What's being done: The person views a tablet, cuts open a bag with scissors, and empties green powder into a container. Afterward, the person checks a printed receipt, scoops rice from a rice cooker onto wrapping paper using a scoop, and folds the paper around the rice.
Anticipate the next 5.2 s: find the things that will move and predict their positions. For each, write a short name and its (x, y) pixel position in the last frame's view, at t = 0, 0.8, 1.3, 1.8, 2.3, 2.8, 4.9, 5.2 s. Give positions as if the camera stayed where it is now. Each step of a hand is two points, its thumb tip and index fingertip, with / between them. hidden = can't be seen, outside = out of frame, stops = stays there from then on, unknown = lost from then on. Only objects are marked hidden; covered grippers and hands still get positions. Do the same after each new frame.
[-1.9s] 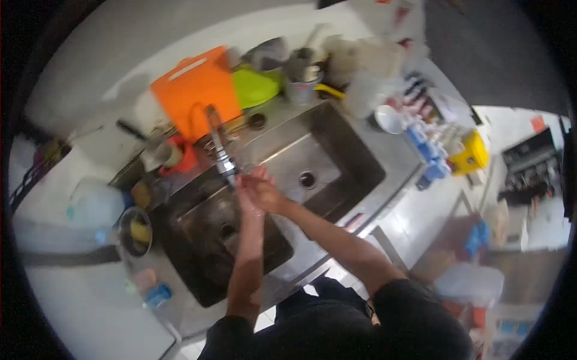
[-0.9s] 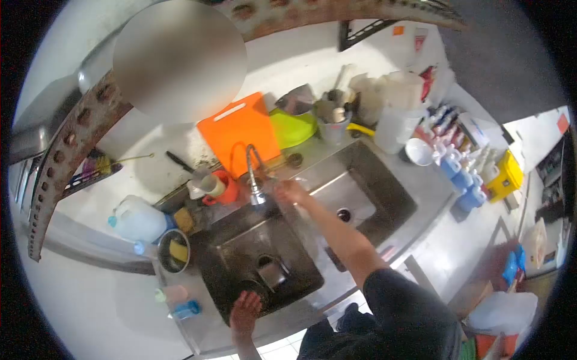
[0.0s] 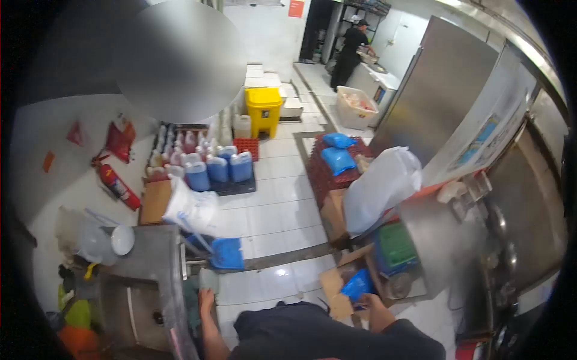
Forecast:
left hand: (211, 288)/(210, 291) (240, 171)/(237, 174) (265, 143)/(261, 145) (273, 120)/(273, 123) (308, 77)/(308, 80) (304, 96)/(302, 98) (336, 134)/(337, 135) (338, 196)/(341, 197)
right hand: (362, 295)/(358, 299) (335, 177)/(336, 175) (370, 76)/(380, 75) (377, 65)/(380, 64) (370, 62)/(374, 62) (346, 79)/(353, 76) (313, 175)/(305, 173) (243, 203)/(241, 203)

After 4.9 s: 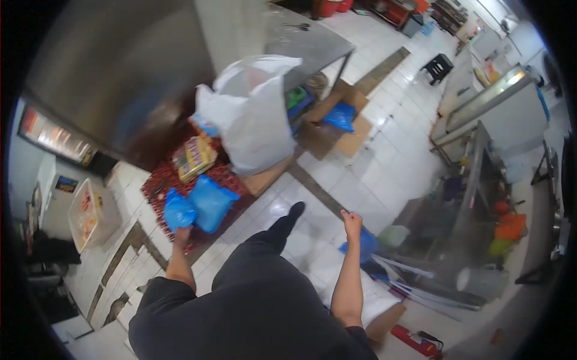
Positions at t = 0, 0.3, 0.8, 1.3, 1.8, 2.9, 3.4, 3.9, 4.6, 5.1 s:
left hand: (193, 226)/(191, 223) (302, 174)/(293, 172) (382, 124)/(379, 126) (400, 89)/(398, 90) (429, 54)/(427, 54) (417, 16)/(416, 16) (416, 16)/(414, 17) (423, 19)/(422, 19) (436, 28)/(435, 27) (444, 34)/(444, 34)
right hand: (343, 211)/(347, 222) (393, 251)/(394, 253) (433, 204)/(432, 206) (441, 118)/(441, 118) (459, 122)/(457, 122) (448, 57)/(447, 58) (443, 28)/(443, 29) (448, 23)/(446, 24) (460, 31)/(459, 32) (464, 35)/(463, 36)

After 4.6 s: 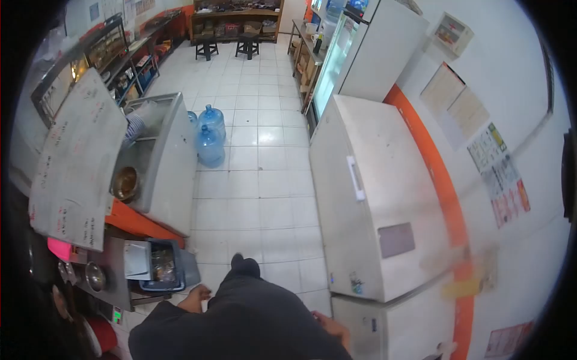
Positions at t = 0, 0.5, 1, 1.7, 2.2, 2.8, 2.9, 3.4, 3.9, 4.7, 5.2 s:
left hand: (210, 295)/(208, 297) (248, 210)/(246, 211) (308, 150)/(310, 152) (343, 174)/(340, 176) (363, 189)/(359, 188) (338, 202)/(331, 210) (345, 201)/(338, 209) (365, 202)/(356, 209) (362, 203)/(351, 209) (370, 208)/(367, 207) (401, 224)/(397, 218)
right hand: (309, 332)/(307, 316) (337, 248)/(334, 245) (370, 213)/(367, 208) (397, 217)/(393, 215) (409, 234)/(404, 235) (381, 250)/(377, 252) (385, 237)/(381, 238) (384, 227)/(373, 231) (395, 229)/(382, 229) (407, 243)/(403, 244) (405, 250)/(398, 255)

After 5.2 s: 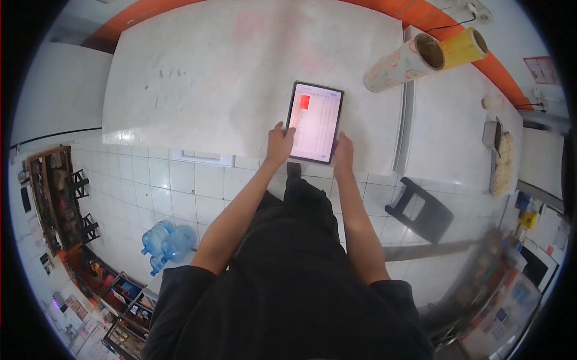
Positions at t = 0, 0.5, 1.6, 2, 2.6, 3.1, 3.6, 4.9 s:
tablet with yellow-green case: (314, 122) (256, 103) (80, 261) (79, 268) (53, 239) (47, 217) (41, 210) (45, 230)
left hand: (294, 132)/(280, 124) (190, 135)/(210, 123) (91, 301)/(87, 287) (87, 301)/(86, 291) (56, 266)/(56, 258) (47, 246)/(49, 238) (42, 237)/(43, 229) (47, 253)/(47, 246)
right hand: (340, 136)/(342, 137) (282, 119)/(285, 119) (77, 275)/(68, 263) (74, 275)/(65, 265) (45, 240)/(40, 231) (41, 221)/(37, 213) (36, 216)/(32, 208) (46, 237)/(39, 226)

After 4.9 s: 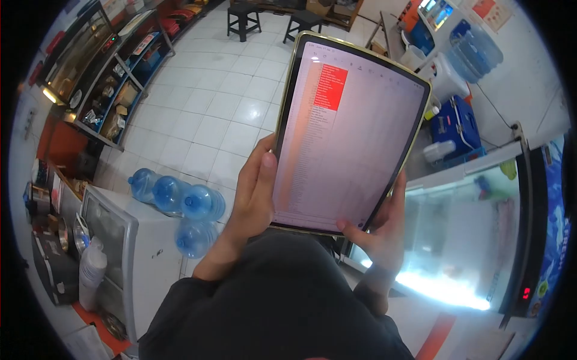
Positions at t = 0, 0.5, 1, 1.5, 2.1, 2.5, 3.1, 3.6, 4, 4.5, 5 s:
tablet with yellow-green case: (345, 137) (329, 60) (347, 12) outside outside outside outside outside outside outside outside
left hand: (267, 150)/(290, 135) (282, 79)/(279, 65) (343, 36)/(320, 10) (324, 1)/outside outside outside outside outside outside outside outside
right hand: (346, 222)/(394, 158) (350, 114)/(373, 80) (366, 38)/(376, 23) (350, 4)/(351, 1) outside outside outside outside outside outside outside

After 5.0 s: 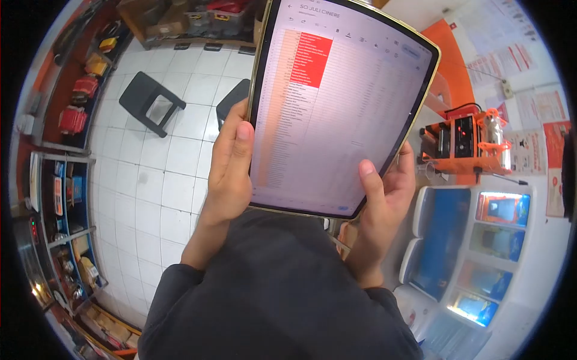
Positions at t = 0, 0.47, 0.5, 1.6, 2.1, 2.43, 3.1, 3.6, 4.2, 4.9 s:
tablet with yellow-green case: (335, 110) (299, 81) (296, 79) (335, 61) (369, 34) (395, 28) (419, 33) (412, 8) outside outside
left hand: (243, 120)/(266, 97) (202, 116)/(228, 87) (200, 114)/(226, 86) (257, 75)/(270, 59) (317, 29)/(314, 25) (361, 17)/(350, 16) (401, 18)/(391, 17) outside outside outside
right hand: (365, 161)/(388, 128) (334, 122)/(356, 95) (333, 123)/(356, 94) (367, 105)/(383, 77) (400, 74)/(405, 47) (420, 62)/(421, 37) (437, 59)/(433, 43) (427, 25)/(427, 19) outside outside

